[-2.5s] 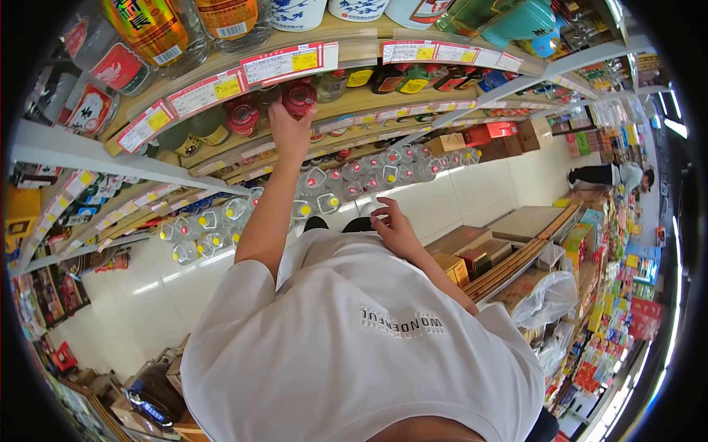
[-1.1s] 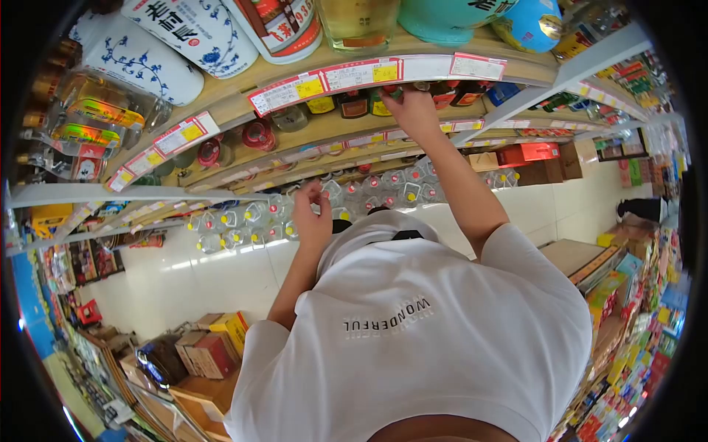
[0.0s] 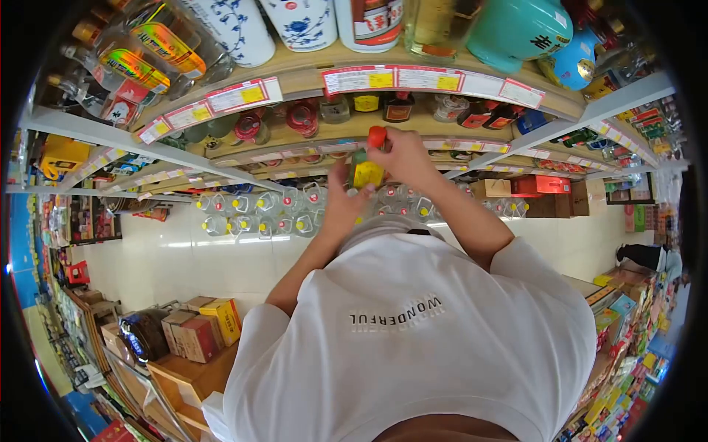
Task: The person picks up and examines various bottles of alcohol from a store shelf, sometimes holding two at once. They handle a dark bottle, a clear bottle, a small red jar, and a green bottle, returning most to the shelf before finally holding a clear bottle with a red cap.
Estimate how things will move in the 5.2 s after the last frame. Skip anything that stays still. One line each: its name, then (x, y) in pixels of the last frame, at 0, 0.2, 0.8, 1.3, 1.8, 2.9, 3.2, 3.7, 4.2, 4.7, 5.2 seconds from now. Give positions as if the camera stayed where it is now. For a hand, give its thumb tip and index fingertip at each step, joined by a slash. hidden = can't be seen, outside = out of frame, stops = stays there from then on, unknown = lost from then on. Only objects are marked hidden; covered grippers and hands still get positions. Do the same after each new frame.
small green bottle with yellow label and red cap: (368, 165) (363, 127) (363, 111) (362, 110) (367, 109) (367, 109) (367, 109) (367, 109) hidden hidden hidden
left hand: (369, 185)/(343, 160) (324, 182)/(311, 165) (284, 206)/(283, 196) (290, 216)/(291, 206) (317, 225)/(317, 217) (428, 247)/(429, 242) (435, 236)/(433, 233) (467, 245)/(462, 246) (518, 235)/(516, 233) (489, 292)/(486, 292) (508, 285)/(506, 283)
right hand: (367, 150)/(380, 144) (361, 118)/(373, 112) (358, 107)/(372, 99) (357, 108)/(375, 95) (382, 162)/(400, 155) (487, 308)/(489, 309) (499, 303)/(501, 304) (542, 282)/(545, 281) (576, 259)/(578, 259) (582, 244)/(583, 243) (581, 243)/(583, 242)

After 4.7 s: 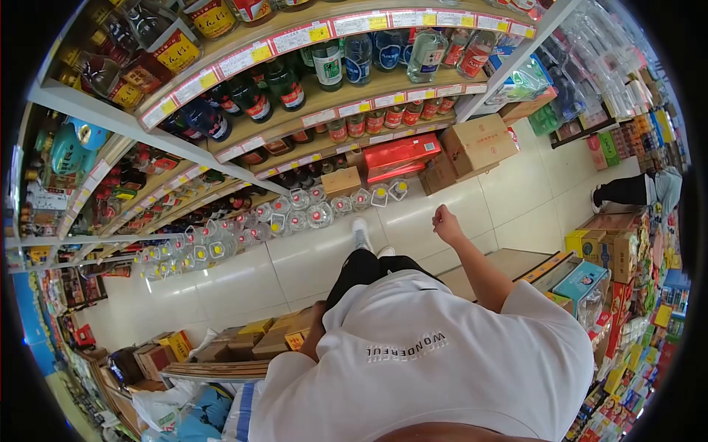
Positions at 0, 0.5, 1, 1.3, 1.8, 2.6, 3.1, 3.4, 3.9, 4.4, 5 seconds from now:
clear bottle with green and white label: (327, 64) (327, 64) (327, 64) (327, 64) (325, 58) (324, 59) (333, 72) (359, 109) (408, 178) (422, 189) (419, 204)
left hand: (326, 299)/(325, 299) (333, 290)/(334, 288) (324, 222)/(322, 220) (347, 121)/(328, 109) (344, 61)/(306, 51) (340, 59)/(307, 46) (354, 79)/(321, 63) (371, 113)/(353, 87) (419, 163)/(393, 144) (389, 154)/(408, 161) (381, 169)/(400, 174)
right hand: (434, 218)/(437, 216) (428, 218)/(432, 214) (442, 229)/(446, 227) (449, 232)/(453, 230) (450, 252)/(453, 250) (448, 249)/(452, 248) (450, 246)/(453, 246) (447, 234)/(451, 233) (435, 194)/(425, 172) (440, 197)/(427, 184) (439, 210)/(424, 194)

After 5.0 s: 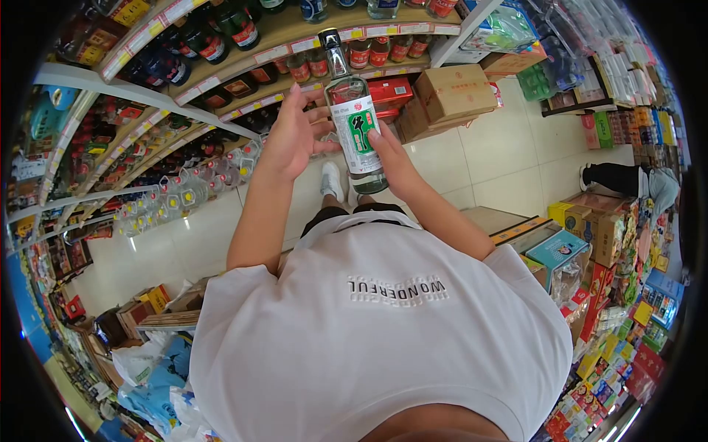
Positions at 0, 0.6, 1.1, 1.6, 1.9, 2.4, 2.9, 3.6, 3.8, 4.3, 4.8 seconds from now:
clear bottle with green and white label: (355, 129) (354, 144) (355, 157) (348, 154) (347, 144) (328, 132) (342, 160) (366, 167) (361, 166) (354, 143) (359, 163)
clear bottle with red label and red cap: (442, 6) (442, 6) (442, 6) (442, 6) (442, 6) (442, 6) outside outside (454, 8) (418, 91) (402, 133)
left hand: (296, 84)/(327, 93) (326, 106)/(348, 115) (331, 99)/(374, 113) (323, 98)/(361, 111) (318, 99)/(358, 105) (303, 92)/(331, 93) (315, 124)/(345, 121) (351, 132)/(380, 129) (346, 130)/(376, 128) (318, 99)/(360, 101) (324, 120)/(368, 124)
right hand: (370, 131)/(360, 117) (374, 152)/(361, 141) (376, 166)/(365, 156) (365, 162)/(365, 151) (357, 144)/(373, 122) (392, 73)/(398, 69) outside (447, 2)/outside (450, 8)/(473, 0) (422, 100)/(412, 79) (408, 113)/(394, 117)

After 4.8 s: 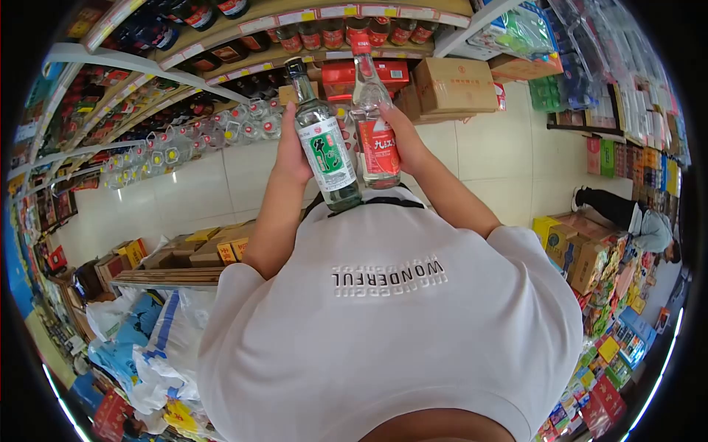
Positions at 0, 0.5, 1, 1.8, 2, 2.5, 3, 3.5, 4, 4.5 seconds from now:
clear bottle with green and white label: (324, 149) (324, 164) (328, 162) (337, 152) (329, 142) (313, 110) (278, 11) outside outside outside
clear bottle with red label and red cap: (374, 124) (375, 137) (380, 144) (407, 145) (418, 143) (428, 149) (444, 155) (447, 155) (444, 153) (458, 120)
left hand: (287, 103)/(335, 111) (279, 123)/(333, 129) (294, 121)/(336, 126) (320, 117)/(343, 119) (309, 105)/(333, 107) (292, 73)/(310, 76) outside outside outside outside
right hand: (379, 105)/(365, 106) (383, 123)/(369, 124) (388, 135)/(372, 128) (421, 139)/(406, 129) (430, 138)/(414, 128) (435, 152)/(427, 134) (452, 156)/(442, 143) (454, 159)/(445, 146) (449, 156)/(441, 144) (453, 127)/(460, 112)

